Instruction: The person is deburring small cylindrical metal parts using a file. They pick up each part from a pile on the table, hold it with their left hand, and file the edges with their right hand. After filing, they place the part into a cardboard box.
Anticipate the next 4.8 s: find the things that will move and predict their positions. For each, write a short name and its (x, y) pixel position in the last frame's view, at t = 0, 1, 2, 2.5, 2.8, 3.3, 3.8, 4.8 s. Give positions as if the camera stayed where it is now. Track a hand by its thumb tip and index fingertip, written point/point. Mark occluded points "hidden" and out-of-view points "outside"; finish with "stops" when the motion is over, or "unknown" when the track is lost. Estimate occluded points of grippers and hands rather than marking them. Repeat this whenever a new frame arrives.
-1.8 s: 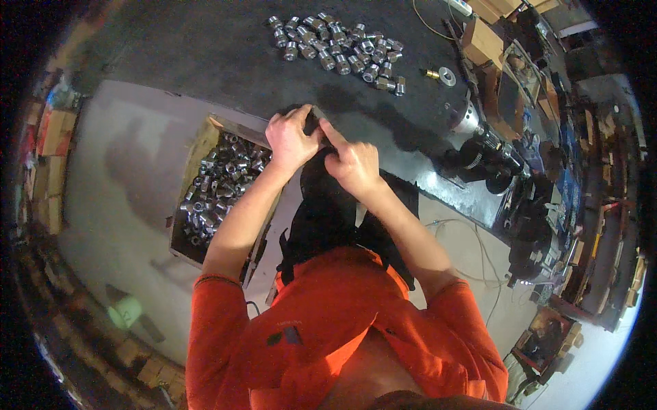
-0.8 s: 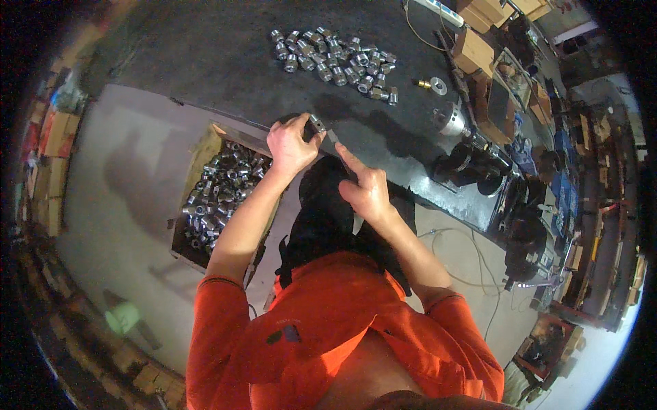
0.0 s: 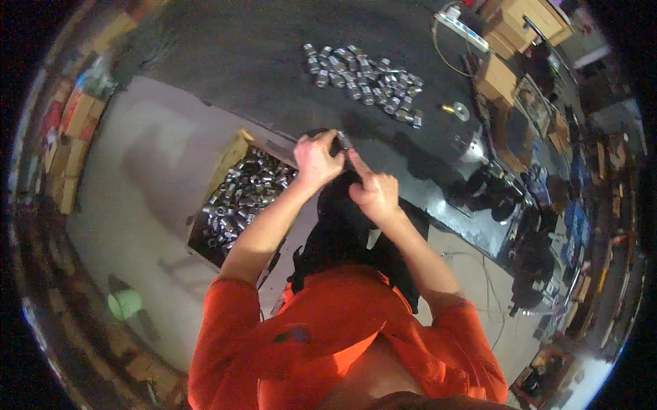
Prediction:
flat metal file: (349, 151) (348, 149) (405, 151) stops
cylindrical steel fitting: (340, 141) (336, 143) (337, 133) (316, 75) (318, 41) (333, 46) stops
left hand: (342, 150)/(336, 131) (343, 150)/(335, 131) (330, 140)/(326, 120) (316, 90)/(307, 81) (316, 52)/(312, 41) (318, 50)/(329, 41) (276, 93)/(280, 81) (234, 175)/(234, 174)
right hand: (359, 186)/(353, 151) (354, 177)/(350, 143) (408, 180)/(407, 152) (406, 182)/(405, 152) (402, 182)/(406, 150) (400, 183)/(404, 152) (407, 181)/(409, 150) (406, 180)/(407, 150)

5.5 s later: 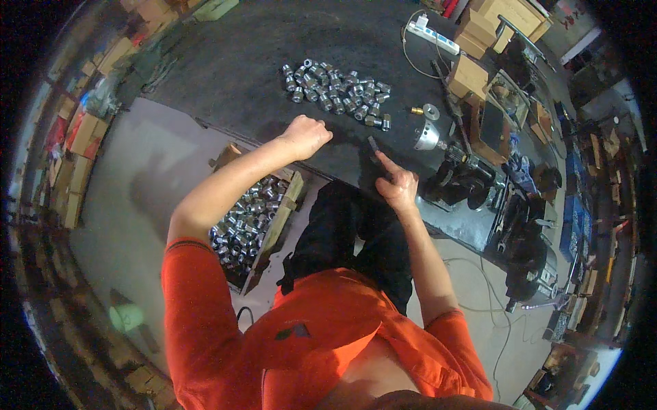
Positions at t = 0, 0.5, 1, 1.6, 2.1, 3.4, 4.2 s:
flat metal file: (378, 153) (376, 155) (375, 154) (332, 146) stops
left hand: (314, 140)/(324, 135) (326, 144)/(315, 124) (329, 144)/(318, 127) (326, 149)/(321, 133) stops
right hand: (383, 180)/(382, 152) (380, 177)/(377, 153) (378, 171)/(374, 148) (345, 174)/(336, 147) (343, 180)/(334, 151) (337, 169)/(332, 142) (339, 172)/(334, 145)

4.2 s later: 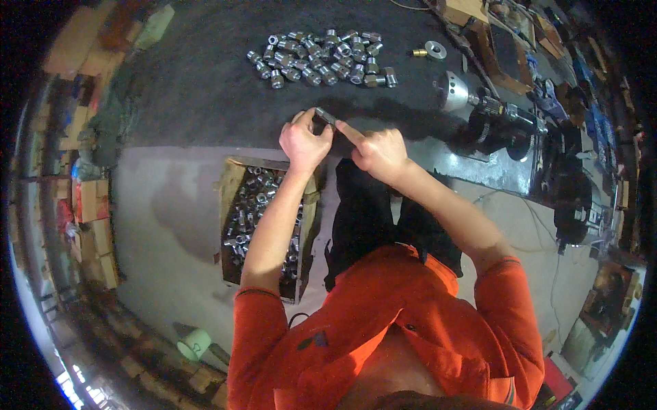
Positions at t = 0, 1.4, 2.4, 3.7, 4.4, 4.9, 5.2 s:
flat metal file: (335, 122) (332, 119) (374, 117) (377, 117) stops
cylindrical steel fitting: (321, 116) (320, 117) (303, 120) (253, 58) (258, 53) stops
left hand: (329, 123)/(316, 115) (330, 122)/(317, 112) (304, 126)/(292, 108) (254, 76)/(252, 57) (239, 210)/(238, 197) (248, 209)/(240, 206) (253, 200)/(246, 194)
right hand: (355, 148)/(339, 120) (352, 145)/(336, 118) (395, 143)/(378, 115) (391, 147)/(379, 114) (397, 140)/(384, 111) stops

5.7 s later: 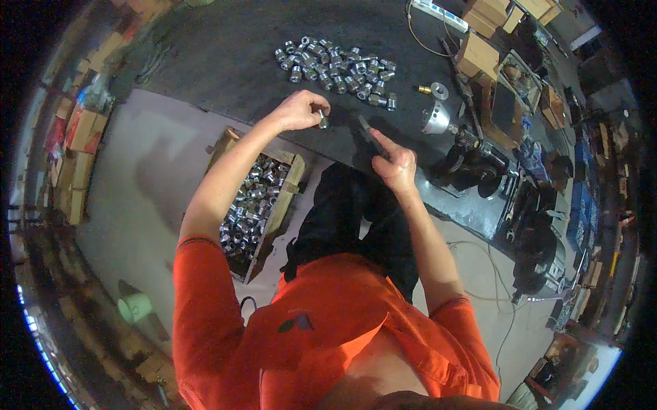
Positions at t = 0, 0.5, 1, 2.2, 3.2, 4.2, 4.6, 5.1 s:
flat metal file: (371, 133) (371, 134) (370, 135) (329, 126) (334, 133) (341, 148) (326, 126) (328, 129)
left hand: (317, 117)/(326, 114) (313, 119)/(321, 111) (323, 129)/(315, 117) (324, 131)/(315, 114) (321, 133)/(314, 113) stops
right hand: (378, 159)/(375, 130) (377, 158)/(375, 130) (380, 158)/(375, 131) (342, 154)/(332, 126) (345, 158)/(334, 131) (357, 171)/(344, 146) (337, 153)/(328, 126) (339, 155)/(331, 129)

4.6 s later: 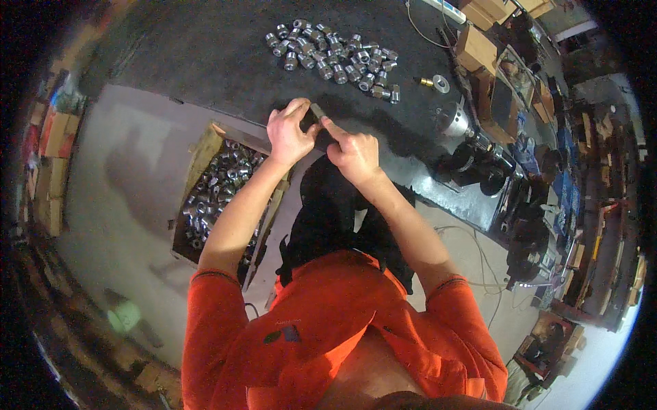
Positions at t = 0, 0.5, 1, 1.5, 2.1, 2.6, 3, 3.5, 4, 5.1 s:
flat metal file: (324, 120) (326, 123) (326, 123) (344, 142) (368, 129) stops
cylindrical steel fitting: (312, 117) (315, 114) (313, 116) (316, 114) (305, 106) (281, 33) (306, 29) hidden hidden hidden
left hand: (315, 127)/(310, 106) (315, 127)/(309, 107) (314, 126)/(309, 107) (317, 125)/(308, 106) (302, 120)/(299, 96) (295, 39)/(280, 29) (315, 25)/(298, 27) (228, 85)/(226, 73) (214, 183)/(215, 174) (217, 181)/(208, 174)
right hand: (336, 149)/(326, 120) (339, 151)/(330, 123) (338, 152)/(328, 124) (356, 162)/(346, 135) (379, 155)/(371, 129) (374, 160)/(369, 131) (371, 162)/(368, 130) (376, 156)/(373, 127) (382, 153)/(375, 126) (375, 155)/(371, 127)

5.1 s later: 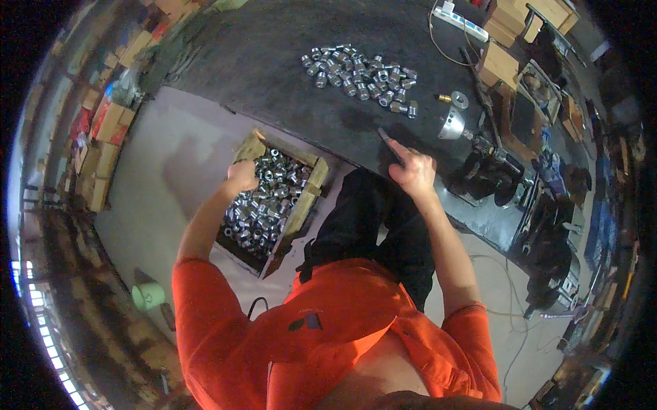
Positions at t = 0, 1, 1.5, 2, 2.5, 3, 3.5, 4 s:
flat metal file: (390, 142) (389, 144) (390, 144) (388, 140) (356, 139) (358, 140) (353, 135) (364, 131)
left hand: (256, 181)/(249, 174) (349, 130)/(348, 113) (353, 138)/(354, 123) (357, 139)/(351, 120) (350, 141)/(342, 123) stops
right hand: (395, 166)/(392, 140) (393, 166)/(392, 141) (394, 166)/(392, 140) (395, 166)/(389, 137) (371, 163)/(360, 137) (370, 165)/(360, 138) (368, 161)/(354, 134) (374, 157)/(365, 129)

